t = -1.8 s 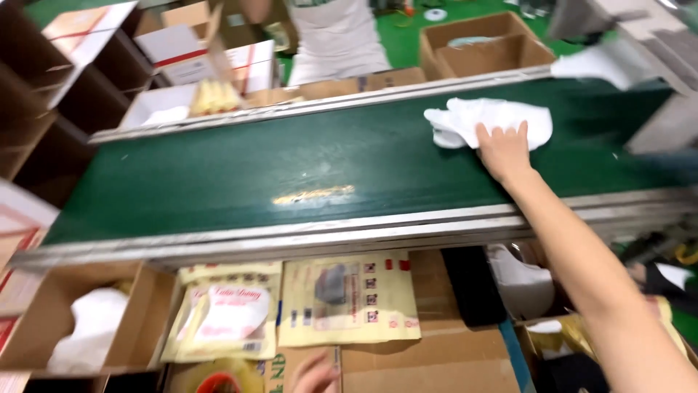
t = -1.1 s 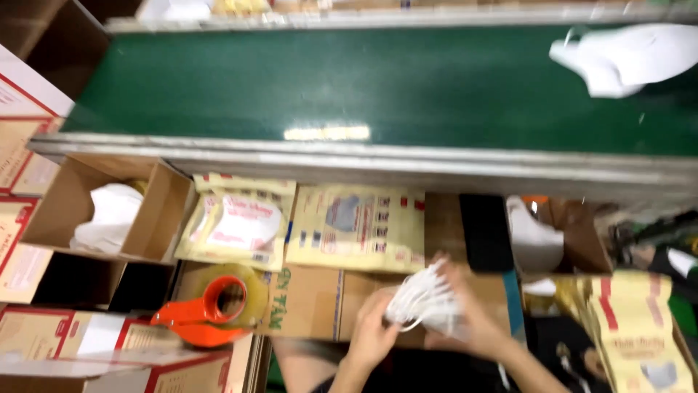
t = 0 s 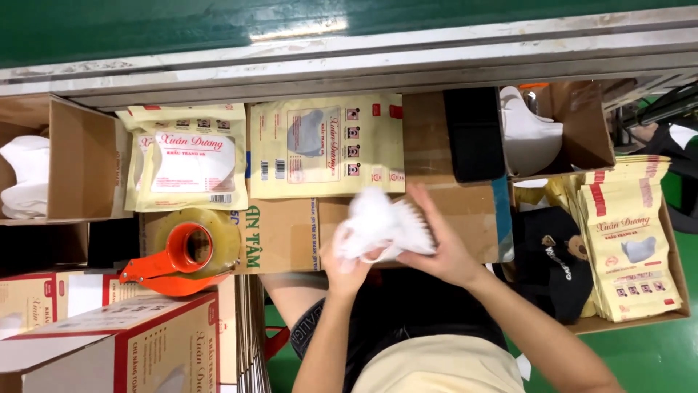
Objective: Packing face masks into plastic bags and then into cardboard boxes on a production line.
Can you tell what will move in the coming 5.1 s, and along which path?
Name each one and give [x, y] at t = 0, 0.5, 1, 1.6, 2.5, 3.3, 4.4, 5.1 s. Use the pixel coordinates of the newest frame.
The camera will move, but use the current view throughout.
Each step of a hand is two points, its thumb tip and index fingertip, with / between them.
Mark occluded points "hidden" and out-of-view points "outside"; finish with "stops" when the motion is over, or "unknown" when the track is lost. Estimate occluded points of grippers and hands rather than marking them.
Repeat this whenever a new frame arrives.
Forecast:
stack of white face masks: [382, 226] [506, 190] [463, 197] [476, 205] [406, 149] [399, 235] hidden hidden
yellow plastic mask bag: [330, 147] [325, 151] [316, 143] [317, 149] [337, 192] [319, 171] [354, 256] [193, 158]
left hand: [389, 243]/[369, 224] [374, 159]/[363, 152] [352, 163]/[342, 154] [352, 161]/[344, 156] [349, 213]/[343, 207] [378, 237]/[377, 210] [356, 242]/[352, 236] [203, 160]/[155, 140]
right hand: [397, 269]/[408, 199] [539, 219]/[535, 201] [507, 216]/[494, 194] [512, 210]/[503, 193] [410, 188]/[415, 170] [413, 234]/[406, 215] [385, 231]/[379, 222] [389, 251]/[389, 198]

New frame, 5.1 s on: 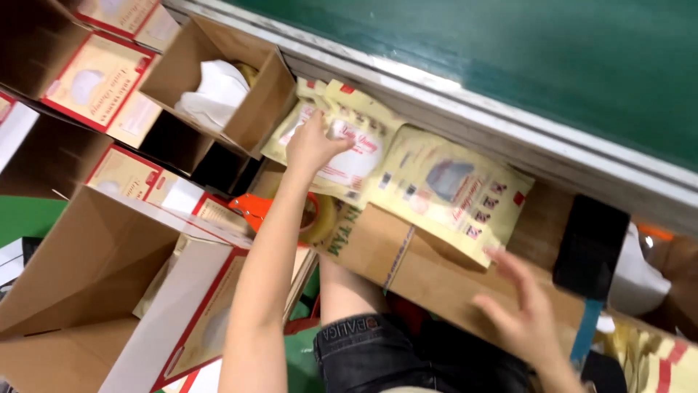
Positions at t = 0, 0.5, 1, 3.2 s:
yellow plastic mask bag: [349, 142] [334, 146] [346, 144] hidden
pile of filled yellow mask bags: [292, 129] [301, 157] [321, 147] hidden
left hand: [354, 147]/[328, 116] [325, 142]/[315, 127] [342, 142]/[328, 125] [435, 286]/[430, 284]
right hand: [479, 298]/[504, 253] [452, 322]/[465, 290] [452, 305]/[462, 277] [443, 299]/[449, 288]

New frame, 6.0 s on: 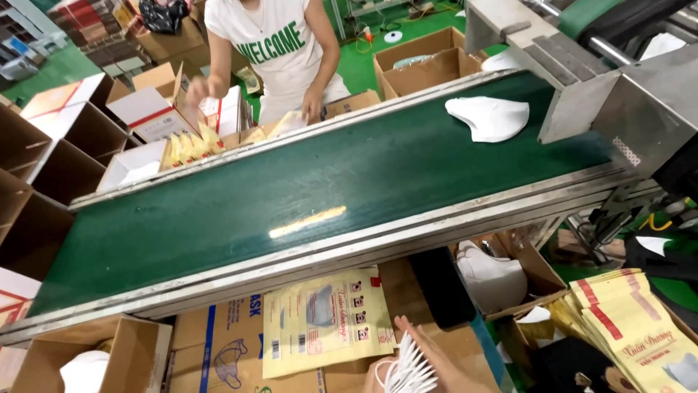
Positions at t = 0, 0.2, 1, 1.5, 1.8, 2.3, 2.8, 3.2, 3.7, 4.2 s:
stack of white face masks: [412, 366] [405, 376] [475, 349] outside [426, 387] hidden hidden hidden hidden hidden
yellow plastic mask bag: [333, 317] [333, 317] [319, 330] [346, 328] [326, 338] outside [369, 386] [350, 392] [192, 368] [187, 366]
right hand: outside/[404, 318] outside/[410, 331] [510, 365]/[501, 342] [471, 371]/[455, 344] [443, 382]/[428, 361] outside/[416, 383] [406, 376]/[394, 363] [414, 362]/[403, 355] [409, 373]/[397, 339] [366, 210]/[371, 173]

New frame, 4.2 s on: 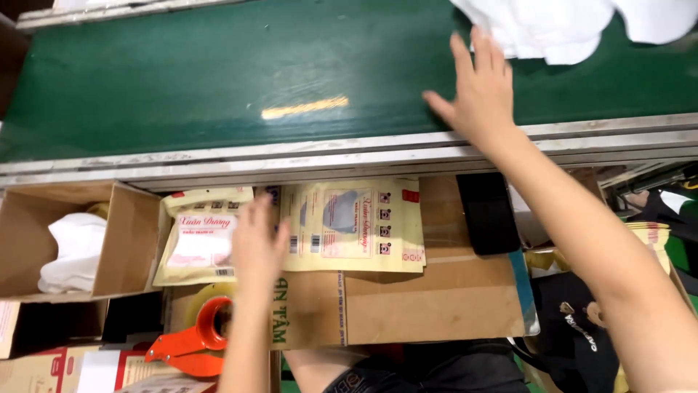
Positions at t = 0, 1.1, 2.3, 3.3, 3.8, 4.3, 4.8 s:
stack of white face masks: [537, 26] [429, 269] [526, 264] [437, 318] hidden hidden hidden
yellow plastic mask bag: [362, 225] [362, 225] [348, 230] [363, 252] [424, 333] [424, 330] [412, 307]
left hand: [282, 222]/[261, 198] [417, 300]/[397, 259] [392, 235]/[382, 228] [407, 305]/[411, 284] [450, 327]/[436, 281] [423, 314]/[415, 310] [388, 319]/[359, 275]
right hand: [433, 99]/[459, 44] [442, 322]/[452, 230] [560, 298]/[556, 273] [457, 312]/[446, 293] [446, 333]/[436, 299] [436, 311]/[433, 299] [469, 283]/[461, 270]

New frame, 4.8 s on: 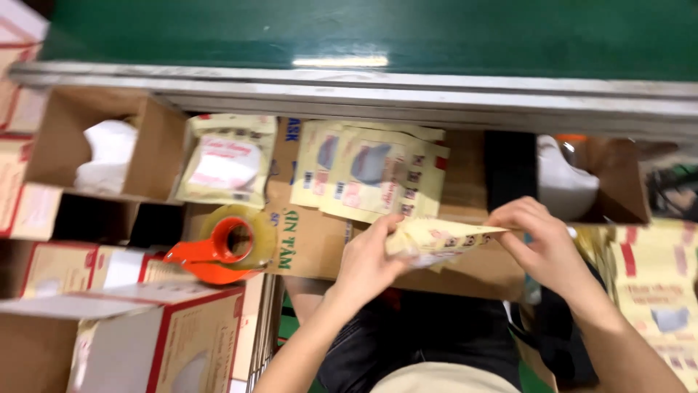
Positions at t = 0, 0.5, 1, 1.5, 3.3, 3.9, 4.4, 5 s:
yellow plastic mask bag: [438, 242] [239, 157] [264, 157] stops
left hand: [411, 252]/[391, 205] [235, 162]/[206, 132] [395, 231]/[380, 196] [390, 237]/[383, 233] [407, 231]/[396, 231] [406, 243]/[397, 240] [392, 242]/[388, 238] [387, 245]/[382, 243]
right hand: [497, 236]/[493, 222] [489, 242]/[492, 214] [424, 229]/[428, 197] [442, 210]/[453, 190] unknown

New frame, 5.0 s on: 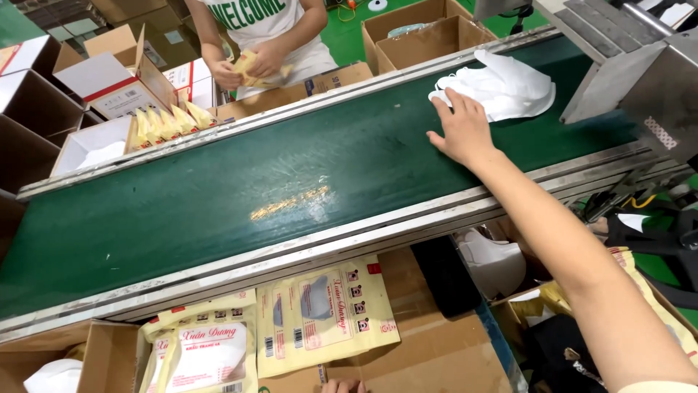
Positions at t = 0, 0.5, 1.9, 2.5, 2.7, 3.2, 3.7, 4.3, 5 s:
stack of white face masks: [499, 90] [500, 91] [399, 344] [397, 337] [400, 337] [381, 342] [463, 303] [458, 309] [435, 346]
yellow plastic mask bag: [333, 308] [333, 308] [333, 308] [333, 308] [333, 308] [333, 308] [318, 302] [317, 305] [356, 332]
left hand: [363, 378]/[357, 378] [363, 382]/[356, 382] [403, 370]/[369, 332] [399, 369]/[359, 327] [403, 367]/[375, 330] [390, 361]/[373, 345] [365, 296]/[351, 293] [352, 305]/[340, 297] [415, 374]/[413, 349]
right hand: [433, 134]/[437, 97] [464, 125]/[495, 62] [429, 377]/[405, 287] [412, 387]/[394, 306] [406, 383]/[395, 286] [419, 373]/[412, 309] [500, 315]/[491, 296] [489, 318]/[477, 298] [442, 351]/[432, 338]

